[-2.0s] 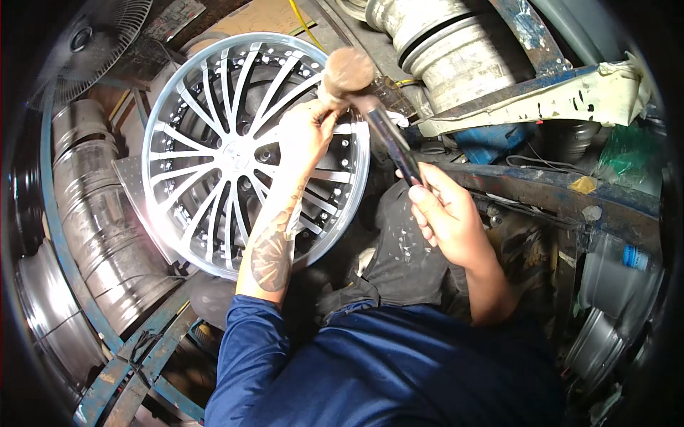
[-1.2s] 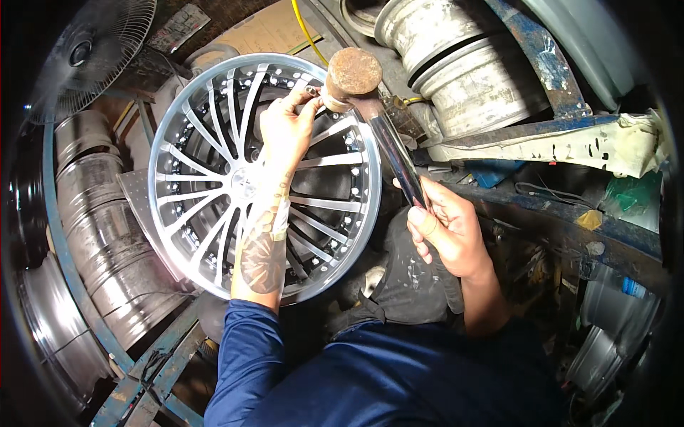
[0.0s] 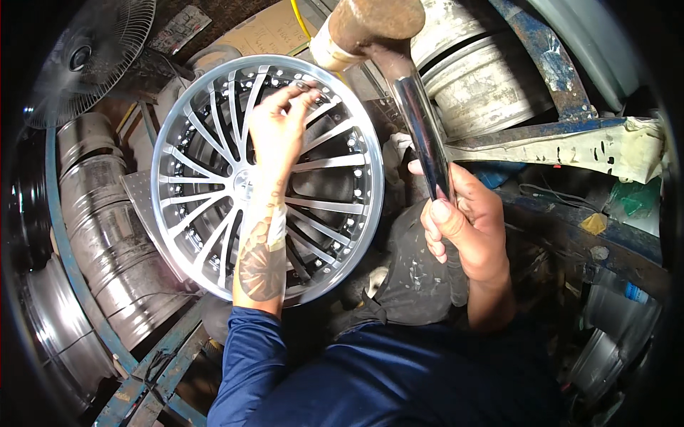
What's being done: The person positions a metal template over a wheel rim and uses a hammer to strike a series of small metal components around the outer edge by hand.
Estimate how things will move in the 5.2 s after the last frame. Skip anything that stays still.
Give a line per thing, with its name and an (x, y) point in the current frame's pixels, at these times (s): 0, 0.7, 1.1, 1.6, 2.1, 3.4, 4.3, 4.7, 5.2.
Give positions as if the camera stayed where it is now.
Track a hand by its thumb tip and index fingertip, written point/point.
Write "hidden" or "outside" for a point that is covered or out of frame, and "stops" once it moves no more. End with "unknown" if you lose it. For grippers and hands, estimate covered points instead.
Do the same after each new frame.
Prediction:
mallet with taped head and metal handle: (403, 81) (358, 95) (332, 82) (333, 16) (294, 61) (291, 39) (256, 33) (265, 32) (247, 52)
small metal punch: (306, 88) (297, 79) (281, 75) (259, 70) hidden (253, 68) (261, 67) (250, 68) (222, 75)
left hand: (312, 92)/(311, 83) (306, 85)/(296, 78) (309, 91)/(306, 81) (274, 73)/(273, 67) (270, 74)/(265, 68) (262, 70)/(258, 67) (266, 72)/(261, 66) (253, 70)/(249, 65) (231, 75)/(227, 74)
right hand: (431, 198)/(413, 160) (395, 185)/(384, 154) (373, 156)/(361, 140) (369, 98)/(355, 109) (333, 124)/(331, 135) (324, 103)/(317, 106) (293, 104)/(284, 91) (301, 99)/(290, 93) (281, 100)/(270, 96)

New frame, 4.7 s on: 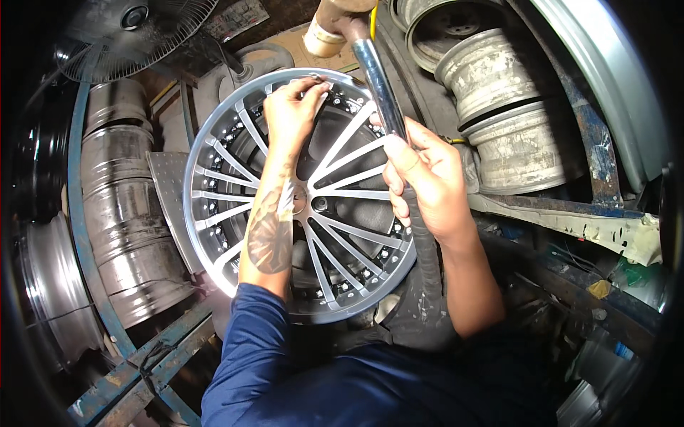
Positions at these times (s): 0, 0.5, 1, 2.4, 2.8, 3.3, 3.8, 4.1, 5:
mallet with taped head and metal handle: (367, 59) (338, 71) (325, 65) hidden (291, 82) (275, 73) (302, 77) (309, 165) (335, 316)
small metal punch: (318, 81) (287, 80) (295, 81) (263, 85) (269, 87) (271, 84) (237, 94) (174, 264) (208, 273)
left hand: (322, 84)/(318, 78) (296, 82)/(291, 80) (304, 83)/(298, 77) (271, 86)/(265, 86) (270, 87)/(268, 82) (276, 89)/(271, 82) (248, 100)/(245, 94) (175, 260)/(173, 249) (212, 268)/(208, 261)
right hand: (392, 140)/(374, 127) (366, 133)/(349, 123) (351, 124)/(341, 117) unknown

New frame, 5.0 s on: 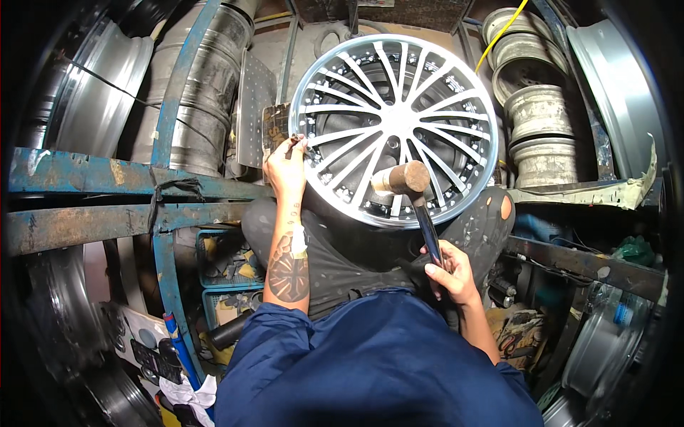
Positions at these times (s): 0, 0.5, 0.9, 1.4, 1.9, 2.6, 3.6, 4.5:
mallet with taped head and metal handle: (419, 207) (408, 205) (369, 177) (338, 141) (383, 179) (375, 183) (347, 174) (345, 178)
small metal punch: (293, 143) (301, 146) (303, 150) (306, 148) (299, 173) (316, 169) stops
left hand: (302, 139)/(298, 133) (309, 144)/(304, 139) (311, 146)/(307, 142) (312, 147)/(306, 142) (309, 168)/(306, 162) (321, 167)/(318, 163) stops
right hand: (427, 266)/(424, 250) (417, 258)/(414, 241) (392, 227)/(384, 215) (365, 188)/(358, 185) (408, 234)/(398, 229) (402, 233)/(391, 226) (373, 213)/(374, 211) (376, 216)/(384, 218)

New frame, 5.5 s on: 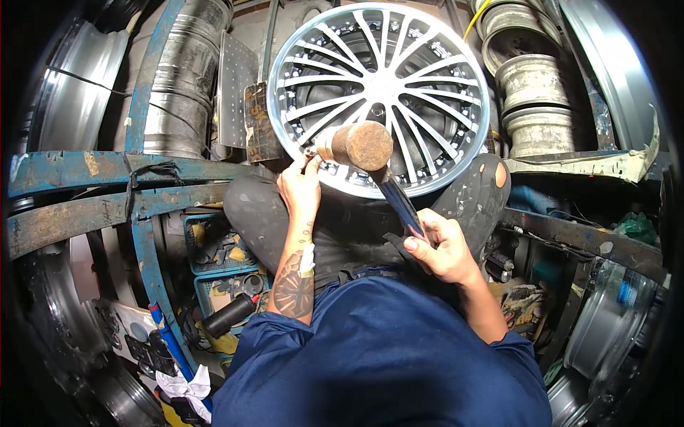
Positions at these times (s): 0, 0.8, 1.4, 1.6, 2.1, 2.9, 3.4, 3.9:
mallet with taped head and metal handle: (385, 181) (351, 165) (372, 172) (357, 146) (380, 156) (442, 173) (425, 183) (390, 194)
small metal punch: (310, 155) (322, 167) (323, 167) (328, 160) (323, 158) (334, 173) (341, 174) (342, 186)
left hand: (316, 155)/(313, 151) (324, 166)/(323, 168) (322, 164)/(322, 161) (324, 159)/(326, 155) (323, 159)/(321, 150) (341, 171)/(340, 164) (345, 175)/(345, 165) (350, 177)/(347, 172)
right hand: (404, 241)/(406, 233) (388, 223)/(391, 202) (389, 211)/(397, 199) (398, 198)/(410, 197) (412, 203)/(423, 208) (451, 225)/(449, 240) (437, 231)/(434, 242) (414, 229)/(425, 232)

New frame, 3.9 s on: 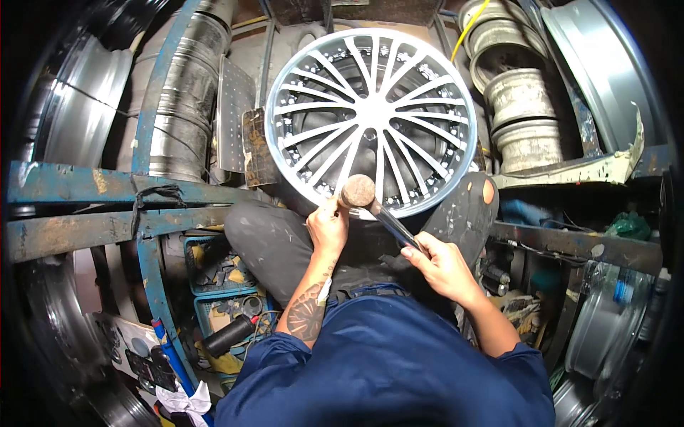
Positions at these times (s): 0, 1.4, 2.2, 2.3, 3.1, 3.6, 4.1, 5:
mallet with taped head and metal handle: (383, 216) (396, 208) (453, 210) (453, 210) (416, 216) (413, 223) (446, 230) (446, 212)
small metal punch: (338, 209) hidden (357, 184) (358, 185) (352, 196) (357, 201) (367, 196) (366, 197)
left hand: (344, 201)/(342, 196) (344, 199)/(346, 189) (360, 189)/(362, 184) (360, 190)/(364, 185) (361, 195)/(359, 187) (363, 201)/(364, 193) (365, 196)/(369, 191) (361, 199)/(367, 196)
right hand: (406, 248)/(417, 250) (417, 241)/(429, 248) (458, 254)/(454, 270) (457, 254)/(454, 270) (428, 254)/(430, 267) (425, 259)/(431, 267) (440, 274)/(452, 273) (440, 264)/(452, 273)

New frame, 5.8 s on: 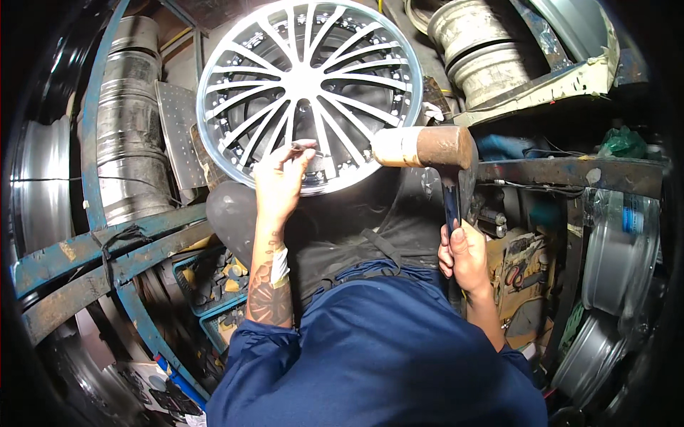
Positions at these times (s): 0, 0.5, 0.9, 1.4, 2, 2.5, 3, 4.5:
mallet with taped head and metal handle: (448, 175) (449, 171) (420, 174) (435, 186) (386, 181) (393, 178) (470, 165) (528, 140)
small metal punch: (300, 146) (327, 150) (337, 155) (340, 167) hidden hidden (335, 139) (370, 148)
left hand: (309, 152)/(310, 143) (337, 154)/(336, 146) (340, 159)/(340, 153) (342, 162)/(348, 156) (343, 167)/(352, 161) (337, 168)/(345, 163) (335, 143)/(344, 134) (367, 151)/(376, 144)
right hand: (456, 226)/(444, 241) (457, 218)/(445, 233) (434, 218)/(438, 237) (433, 233)/(442, 233) (416, 214)/(436, 223) (418, 212)/(437, 221) (471, 210)/(458, 229) (496, 214)/(489, 218)

